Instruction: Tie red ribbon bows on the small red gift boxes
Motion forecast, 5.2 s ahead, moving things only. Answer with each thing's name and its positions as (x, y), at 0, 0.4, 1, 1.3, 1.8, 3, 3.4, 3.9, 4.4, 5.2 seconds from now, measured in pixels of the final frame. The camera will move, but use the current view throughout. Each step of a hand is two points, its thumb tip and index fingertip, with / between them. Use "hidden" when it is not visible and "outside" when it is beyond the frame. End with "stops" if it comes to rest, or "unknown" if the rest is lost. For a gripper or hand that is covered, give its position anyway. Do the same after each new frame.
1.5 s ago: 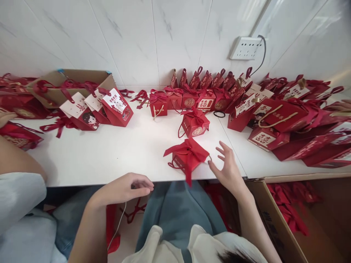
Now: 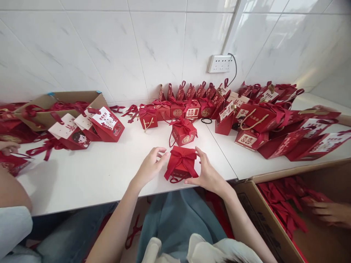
red gift box with ribbon bow and gold handle: (182, 164) (186, 163) (190, 172) (189, 174) (188, 178) (194, 174) (193, 176) (190, 186) (192, 181) (194, 180)
left hand: (167, 153)/(167, 152) (180, 173)/(183, 174) (182, 186)/(187, 186) (166, 171)/(176, 171) (175, 179)/(170, 189) (174, 173)/(175, 165) (176, 178)/(179, 180) (184, 181)/(176, 189) (178, 175)/(175, 176) (179, 188)/(179, 192)
right hand: (186, 179)/(195, 147) (187, 177)/(202, 149) (193, 186)/(212, 155) (195, 194)/(206, 154) (193, 201)/(200, 157) (201, 192)/(211, 155) (200, 196)/(209, 157) (197, 204)/(203, 161) (199, 199)/(207, 158) (203, 195)/(212, 161)

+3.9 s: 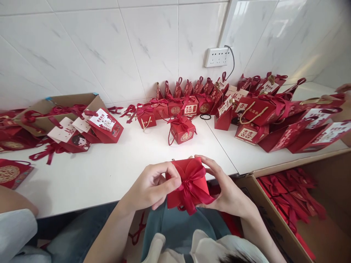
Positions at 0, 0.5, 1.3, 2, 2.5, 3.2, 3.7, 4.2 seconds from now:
red gift box with ribbon bow and gold handle: (187, 183) (189, 178) (190, 178) (194, 181) (261, 140) (349, 176) outside outside
left hand: (180, 179)/(173, 188) (174, 173)/(172, 174) (175, 187)/(174, 191) (186, 197)/(186, 197) (190, 149)/(190, 151) stops
right hand: (195, 201)/(199, 159) (198, 196)/(204, 155) (201, 192)/(208, 158) (205, 195)/(217, 161) (289, 157)/(278, 138) (323, 180)/outside (347, 221)/outside (350, 217)/outside

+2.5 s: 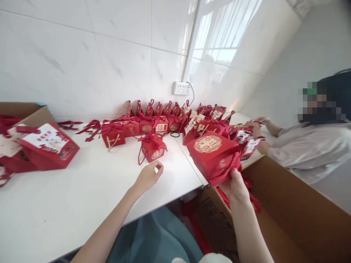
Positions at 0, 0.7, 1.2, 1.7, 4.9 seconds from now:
red gift box with ribbon bow and gold handle: (214, 156) (262, 176) (278, 205) (278, 208) hidden
right hand: (230, 167)/(224, 153) (251, 181)/(271, 170) (272, 211)/(293, 205) (274, 207)/(298, 212) unknown

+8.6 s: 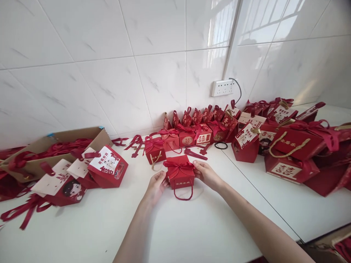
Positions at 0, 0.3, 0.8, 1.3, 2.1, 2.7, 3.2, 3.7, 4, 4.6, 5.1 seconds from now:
red gift box with ribbon bow and red handle: (180, 173) (181, 173) (180, 173) (180, 175) (188, 188) (190, 190) (196, 204) (194, 206) (188, 196) (197, 213) (193, 211)
left hand: (166, 172)/(163, 182) (158, 170)/(153, 180) (129, 173)/(128, 184) (123, 175)/(123, 184) (179, 184)/(177, 177) (171, 187)/(166, 198) (170, 158)/(173, 172) (181, 151)/(188, 141) (149, 167)/(148, 166) (190, 231)/(183, 229) (185, 224)/(180, 236)
right hand: (193, 161)/(197, 170) (204, 152)/(209, 162) (228, 145)/(233, 156) (254, 149)/(249, 163) (191, 178)/(188, 179) (206, 185)/(214, 187) (217, 172)/(204, 160) (197, 138)/(199, 157) (280, 236)/(265, 236) (220, 207)/(219, 201) (205, 199)/(203, 191)

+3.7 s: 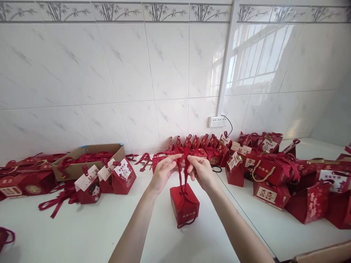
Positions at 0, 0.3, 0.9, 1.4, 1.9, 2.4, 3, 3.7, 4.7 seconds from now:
red gift box with ribbon bow and red handle: (184, 204) (183, 204) (188, 219) (186, 216) (185, 223) (185, 229) (184, 229) (184, 230) (184, 232)
left hand: (177, 161)/(182, 157) (157, 174)/(156, 174) (180, 222)/(176, 224) (177, 218)/(173, 227) (175, 212)/(171, 226) (173, 215)/(167, 228) (173, 217)/(166, 228) (174, 222)/(173, 224) (184, 206)/(185, 211)
right hand: (186, 155)/(188, 167) (225, 213)/(226, 224) (205, 213)/(206, 210) (194, 205)/(194, 200) (196, 206)/(201, 219) (196, 211)/(205, 227) (201, 219)/(207, 234) (186, 213)/(181, 217) (185, 216)/(180, 222)

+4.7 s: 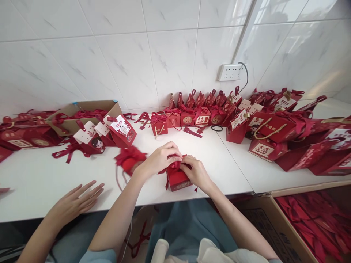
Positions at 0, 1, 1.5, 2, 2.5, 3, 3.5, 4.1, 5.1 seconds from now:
left hand: (180, 157)/(181, 161) (181, 167)/(181, 168) (177, 161)/(177, 171) (175, 161)/(172, 174) (169, 170)/(171, 174) (171, 170)/(170, 181) (173, 173)/(172, 177) (173, 168)/(170, 178) (172, 172)/(167, 178)
right hand: (181, 164)/(176, 168) (183, 163)/(182, 164) (184, 163)/(182, 163) (184, 168)/(181, 171) (198, 166)/(191, 169) (189, 169)/(197, 183) (187, 168)/(191, 174) (186, 166)/(194, 175) (191, 165)/(199, 172)

